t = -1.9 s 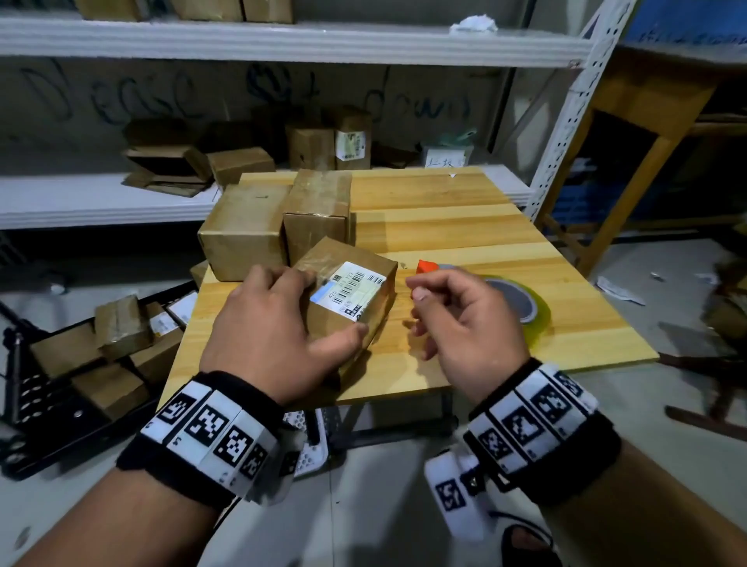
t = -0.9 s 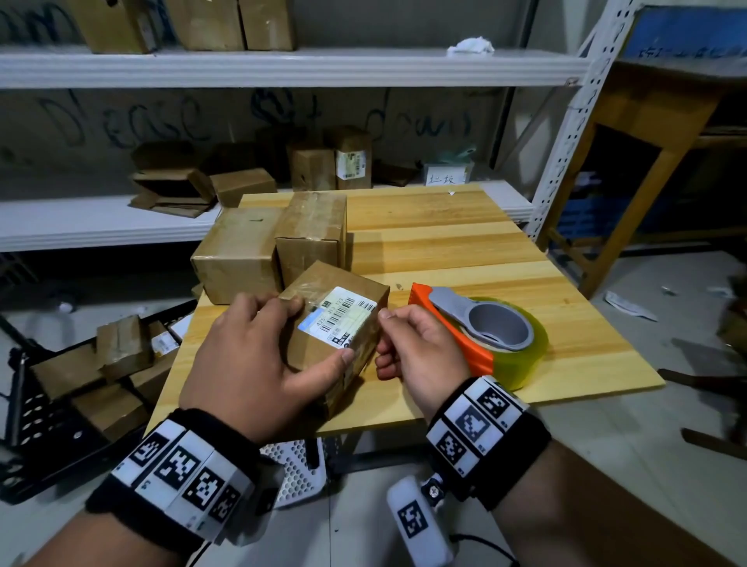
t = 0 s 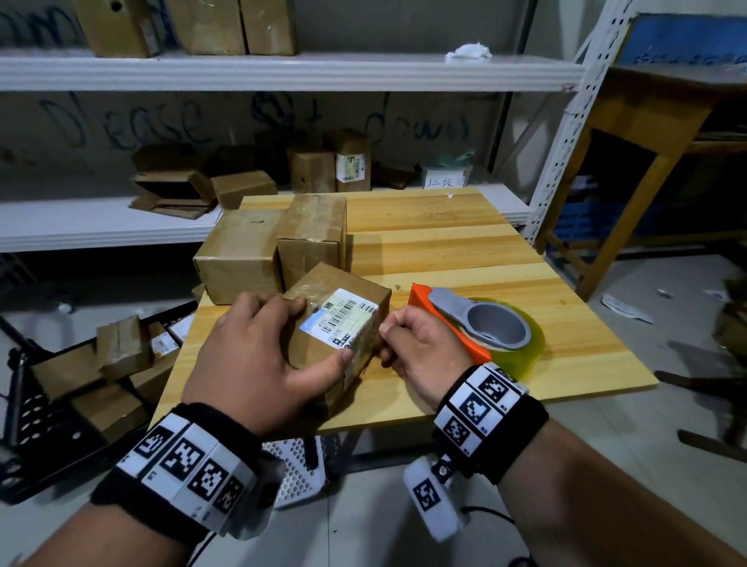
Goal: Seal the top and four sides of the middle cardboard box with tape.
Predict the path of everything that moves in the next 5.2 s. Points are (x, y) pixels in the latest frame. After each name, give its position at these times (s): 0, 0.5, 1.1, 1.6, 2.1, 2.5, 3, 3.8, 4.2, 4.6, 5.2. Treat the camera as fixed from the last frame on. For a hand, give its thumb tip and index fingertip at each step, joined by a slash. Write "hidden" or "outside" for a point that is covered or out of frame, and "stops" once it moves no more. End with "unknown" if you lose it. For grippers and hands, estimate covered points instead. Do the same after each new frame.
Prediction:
cardboard box with white barcode label: (335, 329) (336, 328) (333, 331) (331, 328) (340, 343) (333, 343) (335, 342) (340, 340) (334, 321) (326, 313) (324, 316)
left hand: (345, 355)/(299, 306) (346, 359)/(301, 306) (310, 326)/(305, 307) (311, 319)/(302, 302) (309, 299)/(301, 295) (287, 281)/(327, 309) (279, 273)/(330, 300) (284, 290)/(336, 307) (284, 285)/(284, 264) (295, 294)/(297, 286) (311, 295)/(285, 254)
right hand: (383, 326)/(378, 335) (379, 334)/(389, 325) (398, 257)/(395, 261) (379, 289)/(403, 271) (392, 302)/(386, 299) (372, 303)/(387, 263) (366, 317)/(327, 321) (332, 350)/(388, 288) (341, 330)/(376, 280) (357, 333)/(357, 279) (343, 288)/(343, 267)

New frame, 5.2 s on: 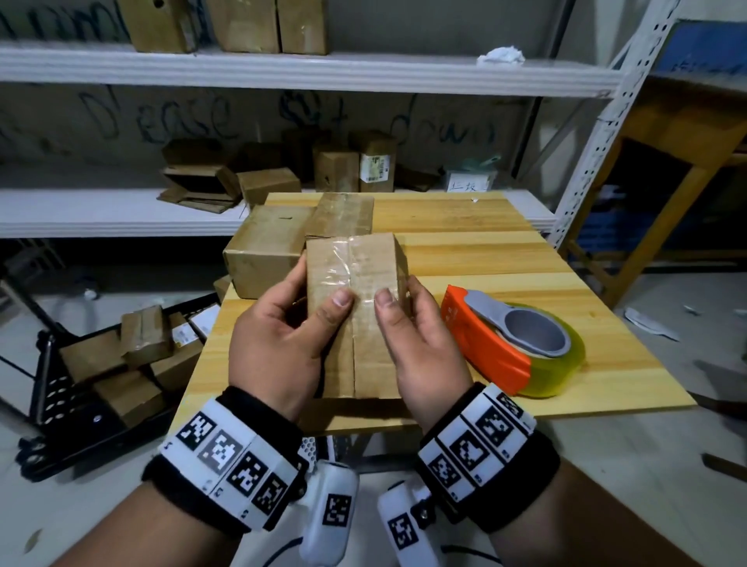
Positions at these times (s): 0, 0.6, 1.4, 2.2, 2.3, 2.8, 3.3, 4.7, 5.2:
cardboard box with white barcode label: (356, 316) (363, 330) (368, 318) (411, 296) (415, 287) (443, 239) (459, 219) (418, 248) (419, 249)
left hand: (344, 294)/(319, 251) (311, 280)/(320, 267) (305, 295)/(331, 285) (380, 315)/(372, 297) (390, 313)/(379, 292) (339, 228)/(332, 205) (352, 243)/(364, 212) (341, 237)/(347, 206) (293, 247)/(302, 229)
right hand: (379, 288)/(376, 267) (408, 298)/(382, 297) (427, 295)/(394, 310) (464, 260)/(438, 275) (449, 277)/(437, 272) (469, 246)/(480, 231) (477, 204)/(477, 211) (438, 235)/(445, 227) (443, 239)/(449, 226)

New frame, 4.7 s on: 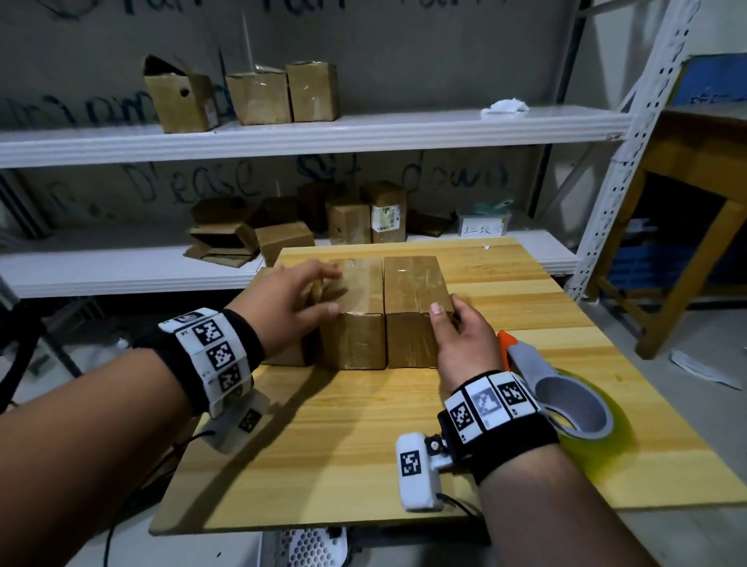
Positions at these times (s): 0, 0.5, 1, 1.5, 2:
left hand: (334, 306)/(341, 273) (290, 314)/(300, 294) (314, 292)/(308, 272) (502, 376)/(472, 355) (573, 399)/(561, 386)
right hand: (435, 300)/(445, 288) (441, 303)/(449, 287) (479, 280)/(484, 268) (623, 332)/(607, 345) (636, 398)/(635, 356)

